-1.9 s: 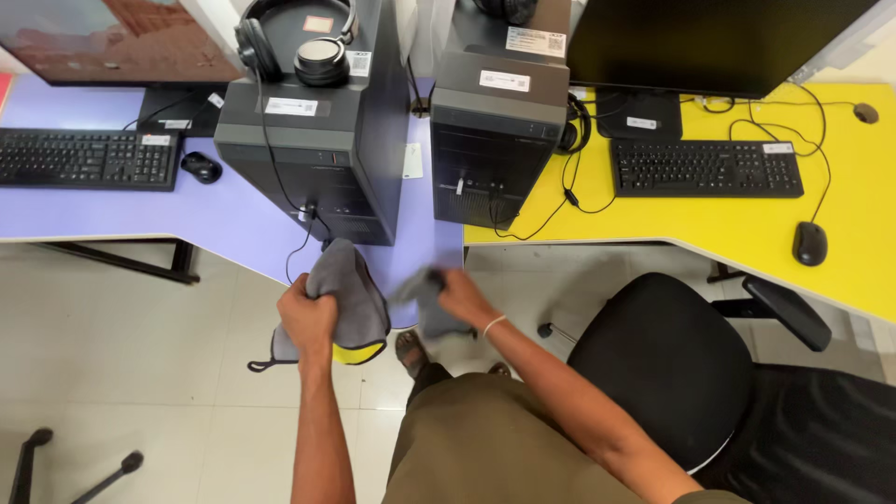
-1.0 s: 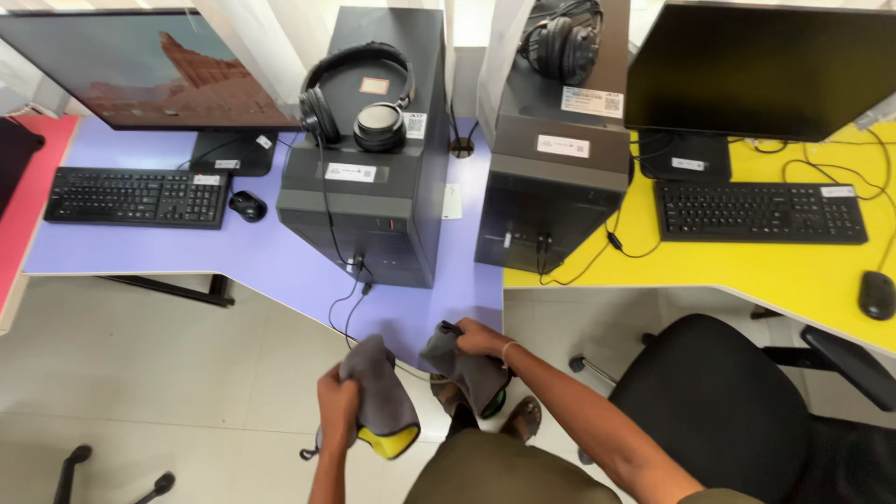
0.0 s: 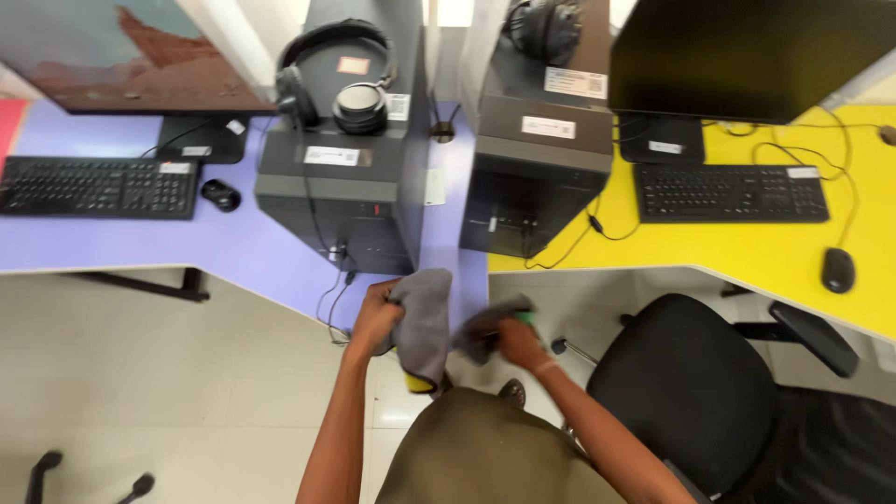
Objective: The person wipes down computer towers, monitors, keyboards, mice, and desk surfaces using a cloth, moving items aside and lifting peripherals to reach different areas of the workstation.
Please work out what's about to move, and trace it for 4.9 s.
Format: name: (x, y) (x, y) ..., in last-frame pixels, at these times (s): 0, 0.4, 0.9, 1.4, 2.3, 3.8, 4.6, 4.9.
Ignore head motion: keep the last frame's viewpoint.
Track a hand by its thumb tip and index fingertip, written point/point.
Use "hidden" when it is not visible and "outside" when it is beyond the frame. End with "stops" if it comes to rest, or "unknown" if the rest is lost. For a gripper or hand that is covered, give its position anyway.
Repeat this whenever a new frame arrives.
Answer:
grey and yellow cloth: (423, 326) (446, 323) (427, 348) stops
grey and green cloth: (487, 329) (625, 325) (518, 136) (480, 78) (452, 103) (605, 223) (501, 26) outside
black headset with wrapped cable: (543, 28) (543, 28) (543, 28) (543, 28) outside (514, 35) (446, 39) (510, 85)
left hand: (399, 311)/(414, 290) (432, 305)/(424, 286) (416, 122)/(432, 119) (521, 8)/outside outside (516, 103)/(516, 44) (480, 111)/(453, 51) (503, 159)/(513, 94)
right hand: (499, 340)/(483, 330) (651, 322)/(656, 315) (537, 184)/(507, 125) (434, 155)/(393, 100) (461, 136)/(453, 107) (602, 206)/(610, 211) (517, 38)/(513, 25) outside

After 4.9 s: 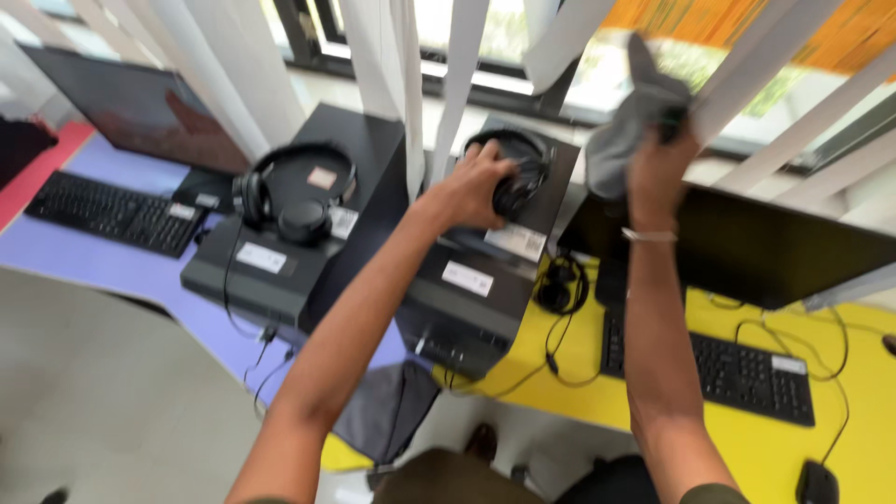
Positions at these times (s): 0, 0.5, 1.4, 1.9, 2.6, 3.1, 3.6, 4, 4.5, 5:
grey and yellow cloth: (381, 414) (381, 414) (408, 390) (336, 378) (387, 374) (512, 348) (493, 263) (490, 234) (534, 230) (556, 238)
grey and green cloth: (633, 123) (626, 325) (634, 403) (449, 370) (494, 394) (583, 353) (595, 331) stops
black headset with wrapped cable: (510, 171) (323, 142) stops
left hand: (493, 232)/(511, 179) (397, 281)/(389, 280) (411, 381)/(403, 368) (339, 365)/(337, 352) (383, 378)/(390, 359) (489, 339)/(494, 322) (449, 269)/(463, 238) (437, 227)/(459, 214) (500, 240)/(500, 222) (511, 214)/(510, 208)
right hand: (650, 122)/(663, 113) (655, 300)/(660, 305) (631, 393)/(655, 385) (459, 372)/(462, 347) (497, 381)/(507, 368) (597, 341)/(606, 330) (547, 280)/(538, 263) (527, 243)/(541, 228) (577, 225)/(584, 214) (618, 221)/(630, 213)

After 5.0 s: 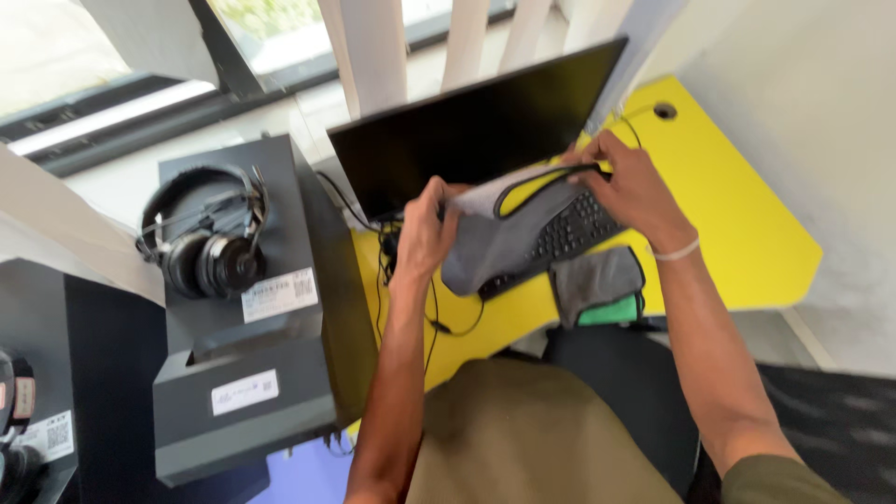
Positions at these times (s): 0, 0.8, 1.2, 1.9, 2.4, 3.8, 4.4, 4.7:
grey and yellow cloth: (507, 224) (534, 244) (476, 199) (504, 189) (371, 106) (600, 169) (569, 185) (610, 202)
left hand: (458, 201)/(454, 196) (498, 273)/(500, 236) (424, 194)/(419, 195) (432, 116)/(435, 88) (331, 34)/(325, 98) (441, 170)/(389, 152) (450, 173)/(407, 168) (410, 156)/(380, 151)
right hand: (579, 173)/(590, 160) (573, 262)/(564, 236) (520, 190)/(536, 163) (500, 165)/(516, 137) (303, 120)/(342, 63) (628, 158)/(645, 150) (589, 159)/(583, 151) (611, 181)/(615, 172)

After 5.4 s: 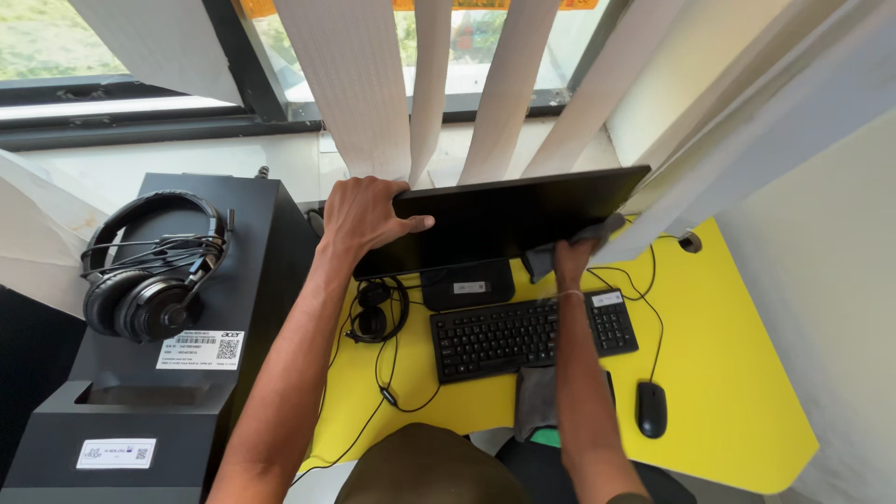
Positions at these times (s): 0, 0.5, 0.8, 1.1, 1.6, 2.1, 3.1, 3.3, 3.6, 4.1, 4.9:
grey and yellow cloth: (571, 245) (610, 249) (596, 243) (680, 237) (639, 260) (516, 256) (412, 225) (555, 208) (668, 200) (645, 265) (591, 305)
left hand: (434, 232)/(397, 202) (424, 216)/(389, 186) (424, 214)/(386, 189) (421, 220)/(384, 192) (417, 189)/(388, 180) (412, 173)/(384, 192) (462, 133)/(419, 142) (434, 134)/(413, 157) (425, 193)/(413, 199) (397, 199)/(406, 202) (538, 316)/(522, 274)
right hand: (570, 239)/(585, 225) (628, 239)/(627, 244) (623, 224)/(619, 230) (693, 213)/(683, 216) (672, 236)/(670, 231) (532, 247)/(536, 237) (441, 227)/(428, 198) (582, 228)/(589, 197) (625, 237)/(659, 195) (662, 278)/(679, 250) (633, 317)/(626, 272)

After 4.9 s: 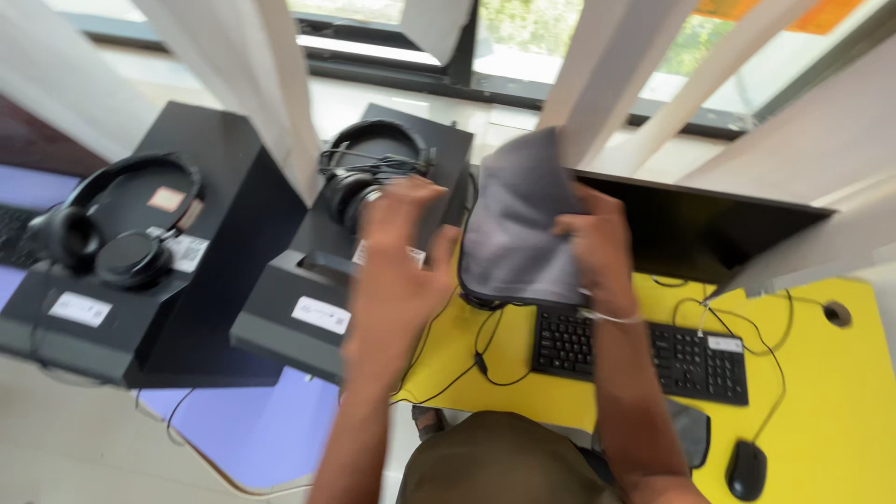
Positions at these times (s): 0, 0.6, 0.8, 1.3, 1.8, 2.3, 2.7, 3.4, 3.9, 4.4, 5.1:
grey and yellow cloth: (521, 224) (533, 205) (480, 214) (451, 183) (364, 333) (345, 329) (346, 333) (354, 288) (333, 246) (34, 229) (34, 229)
grey and green cloth: (683, 431) (683, 431) (683, 431) (683, 431) (683, 431) (683, 431) (683, 431) (683, 431) (683, 431) (683, 431) (473, 301)
black headset with wrapped cable: (372, 171) (457, 182) (402, 163) (245, 216) (193, 264) (162, 277) (166, 277) (149, 248) (137, 243) (131, 211) outside
left hand: (454, 229)/(433, 187) (461, 197)/(434, 178) (407, 178)/(387, 173) (267, 235)/(227, 230) (224, 285)/(175, 280) (190, 295)/(141, 293) (190, 296)/(149, 294) (195, 270)/(149, 272) (207, 267)/(145, 272) (160, 236)/(108, 220) (320, 266)/(304, 239)
right hand: (559, 230)/(552, 187) (581, 278)/(555, 243) (524, 238)/(493, 213) (479, 155)/(450, 124) (362, 342)/(356, 313) (333, 327)/(331, 301) (329, 333)/(332, 299) (335, 339)/(314, 330) (333, 202)/(333, 182) (249, 131)/(249, 110) (436, 332)/(446, 299)

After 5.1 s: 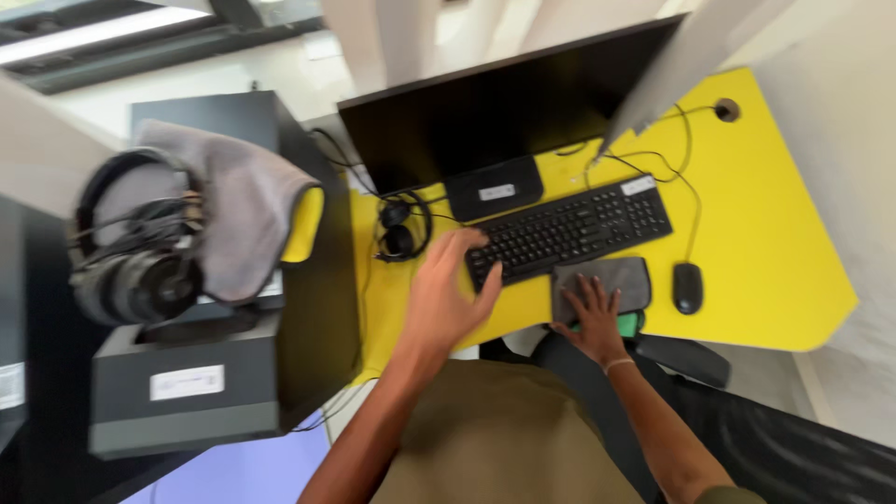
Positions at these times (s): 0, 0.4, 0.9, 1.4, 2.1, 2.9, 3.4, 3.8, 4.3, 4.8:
grey and green cloth: (602, 291) (638, 304) (625, 314) (628, 303) (693, 222) (516, 282) (647, 203) (577, 206) (604, 213) (540, 248)
black keyboard: (567, 231) (575, 242) (560, 252) (558, 244) (556, 243) (546, 245) (626, 290) stops
left hand: (486, 267)/(470, 239) (488, 267)/(476, 248) (463, 285)/(450, 265) (460, 277)/(440, 259) (458, 263)/(436, 254) (436, 235)/(439, 252) (466, 222)/(453, 234) (482, 205)/(471, 193) (482, 252)/(474, 245) (478, 254)/(468, 247)
right hand: (555, 320)/(566, 286) (639, 305)/(639, 291) (635, 322)/(632, 318) (595, 351)/(593, 294) (686, 213)/(692, 209) (522, 325)/(494, 311) (660, 197)/(664, 196) (541, 205)/(559, 194) (544, 212)/(551, 191) (479, 256)/(502, 232)

